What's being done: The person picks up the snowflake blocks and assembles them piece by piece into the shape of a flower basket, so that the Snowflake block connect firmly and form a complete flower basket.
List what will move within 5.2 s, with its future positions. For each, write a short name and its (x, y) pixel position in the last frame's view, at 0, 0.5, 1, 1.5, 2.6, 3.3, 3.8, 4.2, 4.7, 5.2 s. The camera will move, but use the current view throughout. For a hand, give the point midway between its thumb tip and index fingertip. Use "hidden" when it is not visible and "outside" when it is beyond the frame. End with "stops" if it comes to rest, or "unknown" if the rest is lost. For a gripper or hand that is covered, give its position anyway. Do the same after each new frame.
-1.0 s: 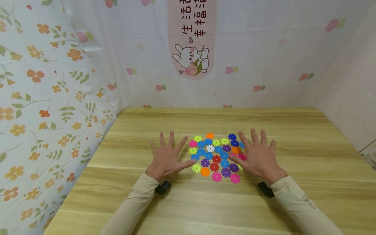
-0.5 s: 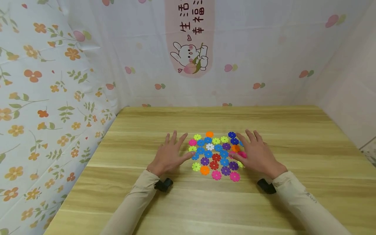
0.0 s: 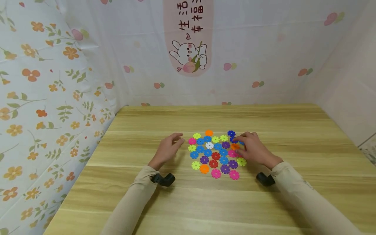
yellow-green snowflake block: (192, 148) (192, 148) (192, 148) (193, 148) (199, 145) (205, 141) (206, 141) (207, 143) (202, 142) (199, 142)
orange snowflake block: (235, 147) (235, 147) (234, 146) (235, 147) (220, 145) (215, 141) (213, 140) (212, 142) (211, 143) (207, 142)
left hand: (185, 137) (188, 148) (191, 149) (194, 149) (201, 145) (208, 142) (209, 140) (210, 141) (213, 143) (209, 144)
right hand: (237, 147) (236, 147) (236, 147) (237, 148) (222, 146) (217, 142) (215, 141) (215, 143) (212, 145) (232, 152)

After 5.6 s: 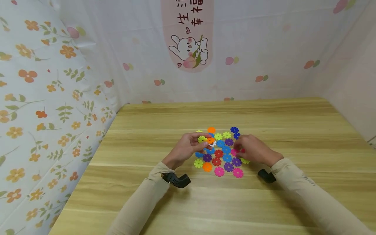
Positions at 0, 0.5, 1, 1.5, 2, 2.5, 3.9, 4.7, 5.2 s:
pink snowflake block: (234, 152) (235, 150) (234, 148) (230, 143) (224, 141) (220, 141) (216, 140) (213, 137) (212, 138)
left hand: (212, 141) (213, 142) (215, 143) (216, 142) (217, 142) (218, 142) (220, 142) (216, 141) (216, 140)
right hand: (238, 154) (237, 151) (236, 148) (234, 144) (226, 141) (222, 140) (220, 140) (248, 151) (248, 152)

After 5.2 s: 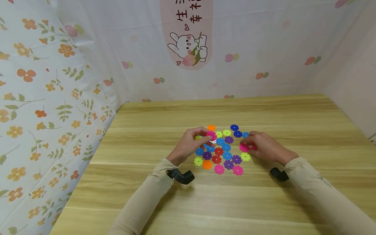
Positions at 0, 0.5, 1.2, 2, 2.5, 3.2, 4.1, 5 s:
yellow-green snowflake block: (198, 138) (198, 137) (200, 138) (201, 138) (201, 138) (199, 136) (206, 143) (200, 143)
pink snowflake block: (244, 148) (245, 148) (233, 143) (224, 138) (223, 137) (228, 135) (223, 135) (214, 134)
left hand: (215, 138) (215, 137) (217, 137) (218, 137) (219, 135) (216, 132) (220, 133) (212, 131)
right hand: (247, 150) (247, 148) (235, 146) (227, 141) (225, 141) (227, 136) (226, 137) (236, 149)

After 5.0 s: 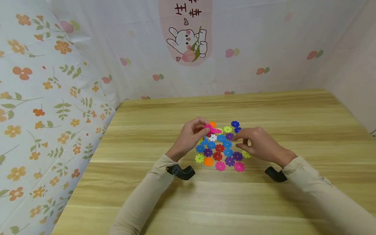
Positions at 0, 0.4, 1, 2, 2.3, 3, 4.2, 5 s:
pink snowflake block: (209, 128) (208, 131) (209, 135) (211, 136) (212, 137) (210, 139) (212, 137) (202, 133)
pink snowflake block: (215, 131) (217, 134) (217, 137) (219, 137) (221, 138) (218, 139) (220, 137) (209, 132)
yellow-green snowflake block: (246, 153) (247, 153) (248, 154) (235, 138) (232, 137) (229, 138) (229, 135) (219, 131)
left hand: (212, 128) (218, 131) (221, 139) (224, 139) (225, 140) (224, 141) (227, 139) (218, 133)
right hand: (237, 145) (248, 156) (250, 157) (237, 140) (233, 139) (231, 139) (230, 137) (235, 149)

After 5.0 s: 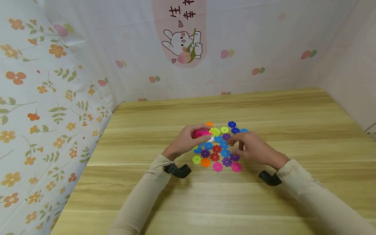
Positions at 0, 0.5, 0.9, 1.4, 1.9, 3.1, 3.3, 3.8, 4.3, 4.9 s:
pink snowflake block: (198, 134) (198, 133) (198, 132) (201, 137) (205, 143) (199, 140) (201, 139) (202, 138) hidden hidden
purple snowflake block: (235, 157) (235, 156) (235, 153) (227, 136) (225, 136) (219, 134) (218, 133) (219, 134) (219, 136) (221, 137)
pink snowflake block: (236, 167) (236, 167) (236, 167) (236, 167) (236, 167) (236, 167) (236, 167) (238, 166) (237, 154) (232, 138)
left hand: (214, 134) (211, 130) (214, 133) (216, 133) (220, 134) (213, 130) (213, 129) (214, 130) (221, 137) (222, 138)
right hand: (232, 149) (236, 157) (237, 155) (230, 139) (227, 138) (234, 161) (235, 168) (236, 168) (239, 156) (234, 140)

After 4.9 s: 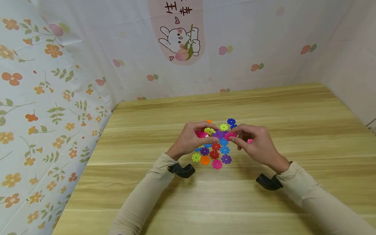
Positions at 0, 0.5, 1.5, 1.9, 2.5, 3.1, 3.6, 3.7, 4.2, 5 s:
yellow-green snowflake block: (210, 131) (211, 132) (209, 129) (210, 129) (211, 129) (207, 127) stops
purple snowflake block: (219, 134) (220, 134) (218, 131) (220, 132) (218, 133) (215, 129) stops
pink snowflake block: (230, 136) (228, 134) (225, 131) (226, 131) (225, 134) (223, 131) (220, 127) (219, 127) (220, 130) (220, 130)
purple snowflake block: (226, 159) (226, 159) (226, 159) (226, 159) (226, 159) (226, 159) (226, 159) (225, 159) (226, 157) (228, 133)
left hand: (221, 136) (223, 135) (220, 131) (220, 132) (218, 132) (218, 129) (216, 126) (216, 126) (218, 130) (219, 130)
right hand: (232, 138) (230, 137) (227, 135) (228, 135) (229, 135) (231, 139) (229, 162) (229, 162) (229, 158) (235, 134)

